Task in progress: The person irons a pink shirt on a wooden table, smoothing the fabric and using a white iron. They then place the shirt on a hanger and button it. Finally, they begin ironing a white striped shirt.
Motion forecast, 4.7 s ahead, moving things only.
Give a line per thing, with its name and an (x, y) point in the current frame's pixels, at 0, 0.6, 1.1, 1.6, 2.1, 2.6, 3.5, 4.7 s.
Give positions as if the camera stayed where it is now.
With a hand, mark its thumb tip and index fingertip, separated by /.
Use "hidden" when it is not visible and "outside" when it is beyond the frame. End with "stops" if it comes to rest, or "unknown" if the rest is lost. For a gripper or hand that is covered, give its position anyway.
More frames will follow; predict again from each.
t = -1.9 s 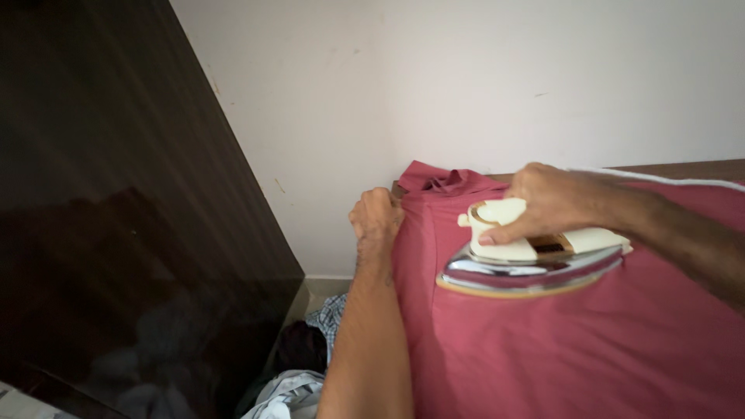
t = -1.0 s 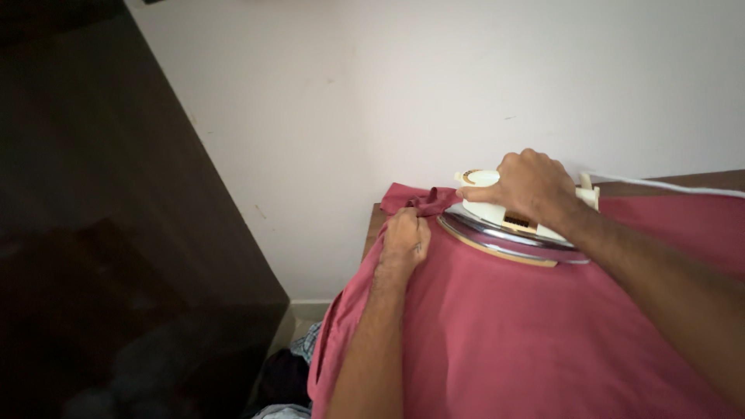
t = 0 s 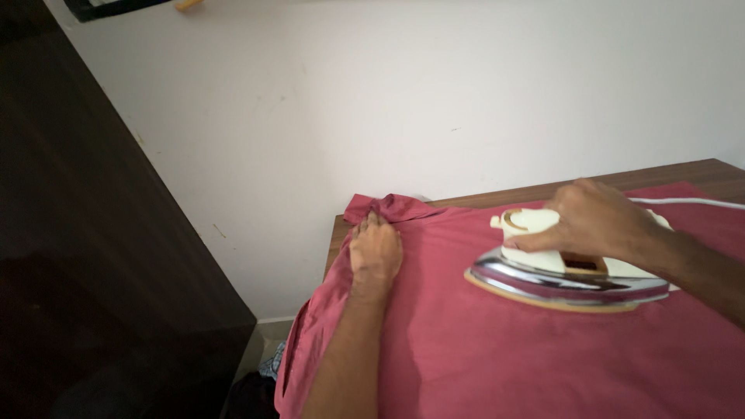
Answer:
white and chrome iron: (573, 268) (571, 202) (683, 229) (712, 199) (708, 185) outside outside outside
left hand: (394, 231)/(379, 217) (461, 237)/(453, 206) (456, 235)/(442, 213) (470, 237)/(445, 215) (476, 240)/(448, 215) (483, 240)/(450, 215) (489, 244)/(458, 216) (479, 243)/(450, 216)
right hand: (524, 256)/(535, 239) (491, 187)/(544, 186) (559, 233)/(602, 232) (573, 204)/(630, 205) (586, 183)/(632, 185) (704, 222)/(711, 216) outside outside

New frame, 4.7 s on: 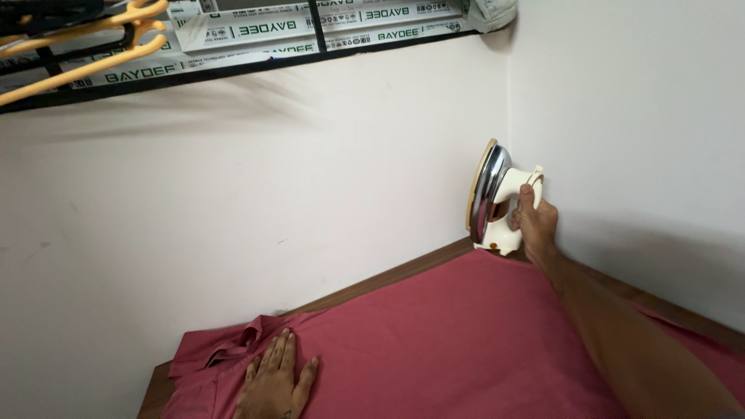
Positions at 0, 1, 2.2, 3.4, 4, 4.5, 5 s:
white and chrome iron: (501, 200) (486, 219) stops
pink button-up shirt: (454, 367) (454, 367) outside outside outside outside outside
left hand: (314, 361)/(285, 334) outside outside (156, 312)/(160, 299) (171, 328)/(149, 289) outside (256, 404)/(230, 361)
right hand: (524, 186)/(518, 208) (371, 390)/(371, 341) outside/(223, 368) (429, 261)/(425, 260) (438, 254)/(446, 230) outside/(434, 371) (380, 353)/(386, 308)

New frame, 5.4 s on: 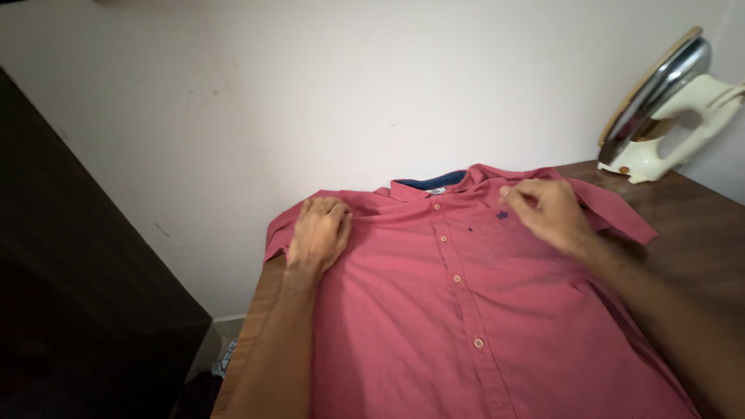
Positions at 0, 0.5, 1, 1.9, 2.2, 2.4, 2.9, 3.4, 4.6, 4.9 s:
pink button-up shirt: (466, 305) (482, 312) (471, 311) (474, 311) (475, 311) (477, 319) (463, 320) (465, 298) (479, 325) (491, 344)
left hand: (349, 215)/(344, 213) (427, 233)/(420, 232) (456, 246)/(437, 223) (459, 247)/(442, 223) (457, 246)/(440, 223) (453, 251)/(436, 225) (450, 306)/(415, 255) (425, 284)/(374, 246) (447, 305)/(410, 265) (441, 314)/(404, 273)
right hand: (505, 192)/(505, 197) (621, 223)/(643, 230) (636, 183)/(661, 170) (609, 249)/(626, 225) (629, 242)/(667, 220) (646, 265)/(670, 246) (574, 275)/(595, 242) (506, 212)/(512, 189) (632, 254)/(624, 244) (647, 234)/(649, 222)

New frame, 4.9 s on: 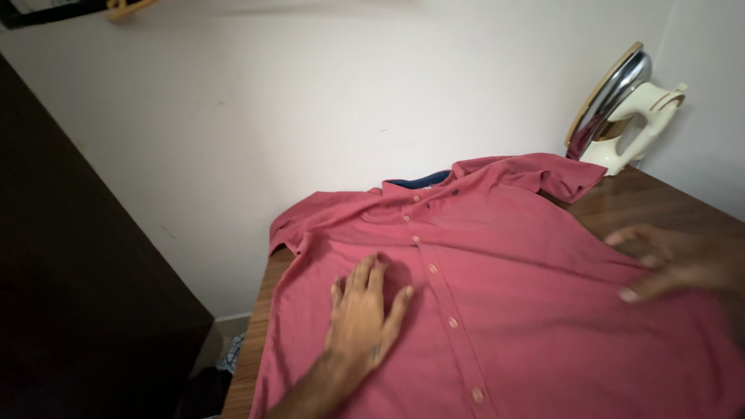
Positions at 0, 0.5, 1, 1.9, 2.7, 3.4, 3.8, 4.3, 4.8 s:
pink button-up shirt: (454, 320) (438, 335) (384, 307) stops
black plastic hanger: hidden hidden hidden outside outside outside outside outside (327, 65)
left hand: (408, 294)/(378, 262) (398, 291)/(363, 246) (406, 358)/(360, 308) (298, 181)/(262, 140) (181, 113)/(172, 94) (233, 112)/(224, 110) (237, 128)/(220, 87) outside (292, 158)/(221, 114)
right hand: (586, 222)/(591, 213) (492, 252)/(501, 224) (504, 264)/(506, 248) (410, 87)/(416, 74) outside outside outside outside outside

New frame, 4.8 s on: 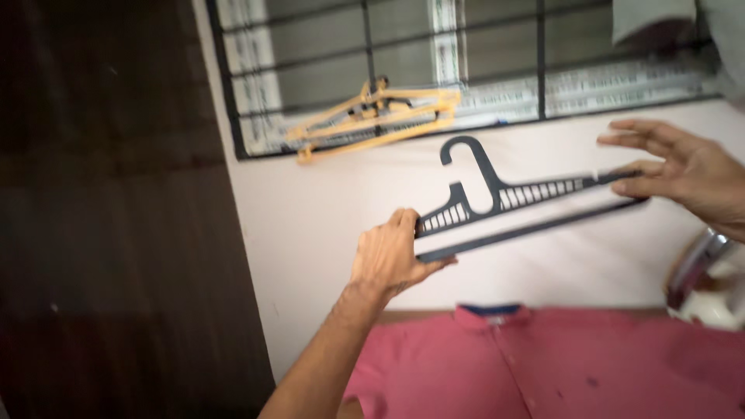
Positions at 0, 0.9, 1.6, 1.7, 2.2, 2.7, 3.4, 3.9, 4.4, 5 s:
pink button-up shirt: (524, 384) (524, 384) (542, 380) (539, 380) (535, 389) (532, 386) (540, 397) (541, 398) (538, 402) (544, 416)
black plastic hanger: (495, 212) (509, 387) stops
left hand: (456, 264)/(412, 229) (465, 339)/(468, 325) (511, 339)/(507, 334) (509, 338)/(506, 334) (494, 333)/(495, 332) (497, 351)/(506, 346) (512, 371)/(516, 369) (512, 371)/(513, 371) (511, 372)/(511, 371) (518, 417)/(505, 370)
right hand: (616, 185)/(606, 129) (515, 346)/(513, 338) (521, 342)/(522, 335) (520, 341)/(526, 331) (550, 344)/(548, 338) (518, 363)/(532, 374) (532, 375)/(545, 380) (524, 369)/(538, 375) (534, 378)/(549, 378) (549, 369)/(566, 375)

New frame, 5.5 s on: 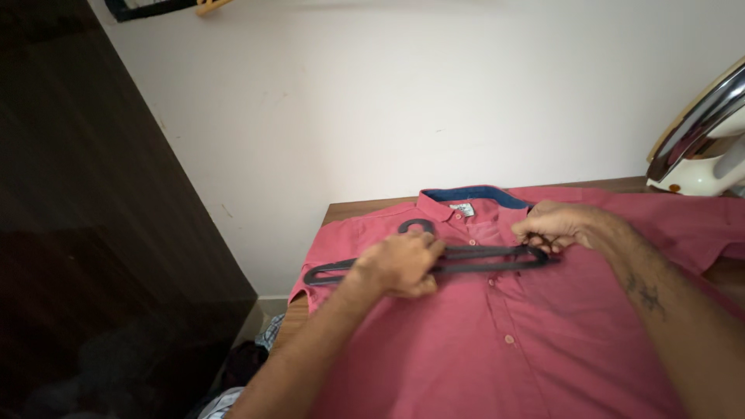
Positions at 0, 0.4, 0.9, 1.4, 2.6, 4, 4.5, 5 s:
black plastic hanger: (428, 258) (409, 225) (420, 237) (420, 237) (414, 211) (473, 216) (486, 211) (506, 213)
left hand: (432, 279)/(432, 247) (427, 238)/(422, 196) (469, 264)/(475, 258) (488, 277)/(491, 276) (405, 235)/(377, 196) (459, 211)/(465, 189) (394, 216)/(406, 215) (467, 240)/(453, 238)
right hand: (518, 235)/(532, 243) (519, 241)/(532, 247) (492, 285)/(519, 289) (498, 278)/(513, 289) (553, 207)/(548, 193) (489, 242)/(472, 202) (491, 240)/(486, 181) (518, 223)/(490, 197)

